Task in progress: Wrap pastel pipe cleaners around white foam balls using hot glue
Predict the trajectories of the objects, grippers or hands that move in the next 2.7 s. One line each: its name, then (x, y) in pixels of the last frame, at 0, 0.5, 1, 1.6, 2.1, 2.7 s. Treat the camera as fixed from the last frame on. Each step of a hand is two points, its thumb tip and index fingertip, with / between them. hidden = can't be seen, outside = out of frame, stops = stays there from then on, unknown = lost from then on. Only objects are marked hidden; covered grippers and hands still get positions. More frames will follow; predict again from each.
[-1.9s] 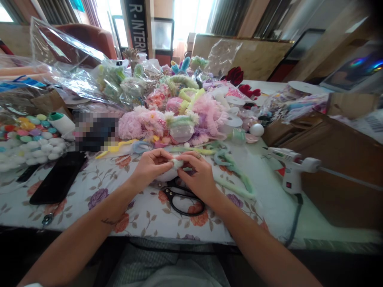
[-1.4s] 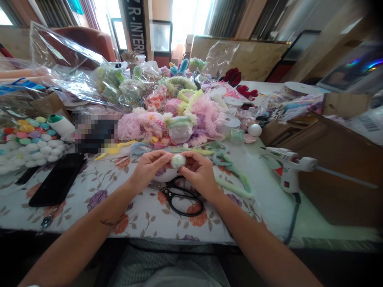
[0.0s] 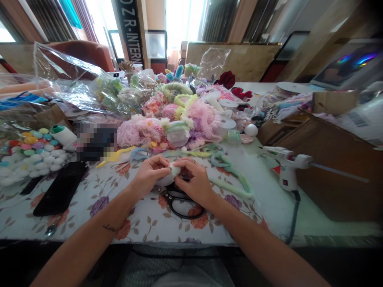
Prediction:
left hand: (173, 169)/(167, 168) (175, 169)/(169, 168) (176, 171)/(173, 167) (173, 167)/(171, 163) (166, 152)/(174, 155) (152, 164)/(146, 140)
right hand: (179, 176)/(173, 168) (179, 176)/(174, 167) (177, 175)/(177, 166) (175, 173)/(176, 166) (176, 170)/(174, 164) (134, 200)/(124, 171)

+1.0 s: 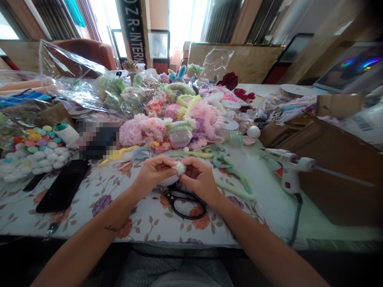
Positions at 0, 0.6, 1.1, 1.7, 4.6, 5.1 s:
left hand: (179, 172)/(176, 167) (176, 167)/(174, 164) (169, 152)/(177, 155) (155, 164)/(150, 140) (177, 166)/(192, 157) (173, 166)/(192, 169)
right hand: (180, 175)/(179, 167) (178, 173)/(179, 166) (179, 171)/(177, 165) (138, 199)/(128, 170) (152, 196)/(138, 172) (156, 187)/(149, 169)

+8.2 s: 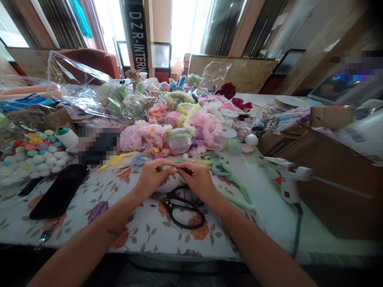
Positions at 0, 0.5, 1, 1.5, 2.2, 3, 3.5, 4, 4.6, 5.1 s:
small fuzzy pale green ball: hidden (175, 162) (175, 166) hidden hidden (173, 168) (174, 166) (175, 166) (174, 168) (173, 171)
left hand: (178, 169)/(177, 165) (170, 160)/(170, 156) (175, 165)/(173, 163) (176, 164)/(177, 162) (180, 177)/(189, 165) (177, 171)/(179, 162) (175, 167)/(175, 161) (174, 165)/(174, 162) (177, 169)/(177, 164) (175, 169)/(175, 167)

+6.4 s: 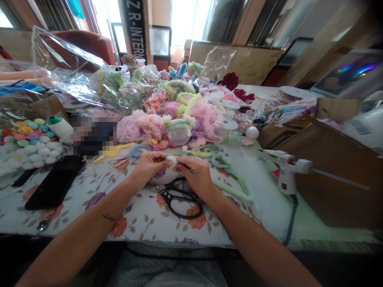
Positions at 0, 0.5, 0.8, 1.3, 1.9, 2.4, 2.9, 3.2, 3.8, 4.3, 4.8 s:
small fuzzy pale green ball: (171, 161) (174, 158) (175, 162) (176, 157) (174, 158) (173, 158) (171, 166) (175, 157) (177, 153) (169, 159) (172, 159)
left hand: (177, 165)/(174, 159) (176, 162)/(176, 151) (175, 164)/(175, 158) (175, 165)/(175, 147) (173, 156)/(173, 148) (167, 152)/(169, 150) (180, 168)/(179, 159) (167, 151)/(167, 153) (167, 147)/(167, 149) (177, 161)/(176, 156) (172, 154)/(173, 151)
right hand: (176, 164)/(170, 159) (175, 161)/(174, 156) (174, 164)/(174, 162) (180, 156)/(180, 157) (179, 158)/(181, 158) (178, 159)/(178, 160) (178, 160)/(175, 162) (184, 154)/(180, 153) (181, 156)/(178, 155) (178, 162)/(176, 161) (174, 165)/(175, 170)

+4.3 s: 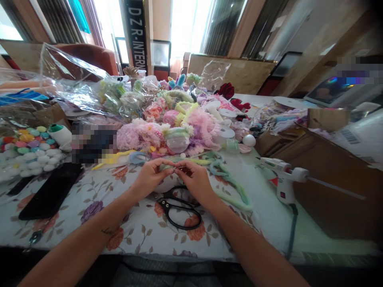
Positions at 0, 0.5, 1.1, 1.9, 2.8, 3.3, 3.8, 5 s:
small fuzzy pale green ball: (168, 167) (170, 167) (174, 168) (179, 159) (166, 169) (168, 166) (171, 168) (170, 169)
left hand: (175, 169)/(174, 164) (170, 162)/(171, 159) (173, 166)/(172, 167) (167, 162)/(164, 162) (176, 171)/(176, 162) (171, 168)/(172, 160) (169, 162)/(167, 159) (171, 164)/(172, 164)
right hand: (176, 169)/(174, 169) (172, 172)/(173, 178) (174, 170)/(177, 173) (180, 162)/(182, 166) (173, 168)/(174, 171) (177, 165)/(177, 166) (179, 169)/(177, 171) (174, 170)/(171, 172)

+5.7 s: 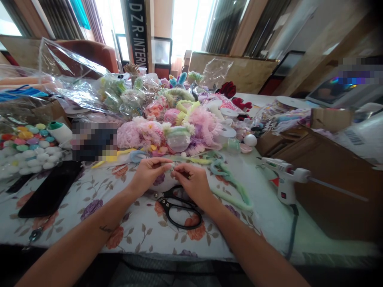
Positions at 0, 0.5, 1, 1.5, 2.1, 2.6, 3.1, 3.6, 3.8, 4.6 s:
small fuzzy pale green ball: (171, 169) (170, 169) (172, 168) (170, 167) (169, 165) (175, 162) (179, 161) (167, 162) (154, 155) hidden
left hand: (173, 165)/(173, 163) (171, 164)/(173, 165) (173, 164)/(172, 163) (171, 164)/(168, 162) (164, 157)/(160, 158) (171, 164)/(172, 160) (141, 143)/(141, 139) (162, 169)/(166, 170) (159, 163)/(157, 166) (163, 162)/(164, 163)
right hand: (173, 172)/(172, 174) (173, 170)/(174, 172) (175, 170)/(174, 170) (173, 173)/(172, 174) (178, 166)/(177, 168) (183, 160)/(185, 163) (185, 157)/(187, 160) (172, 155)/(174, 158) (161, 153)/(160, 155) (184, 153)/(184, 153)

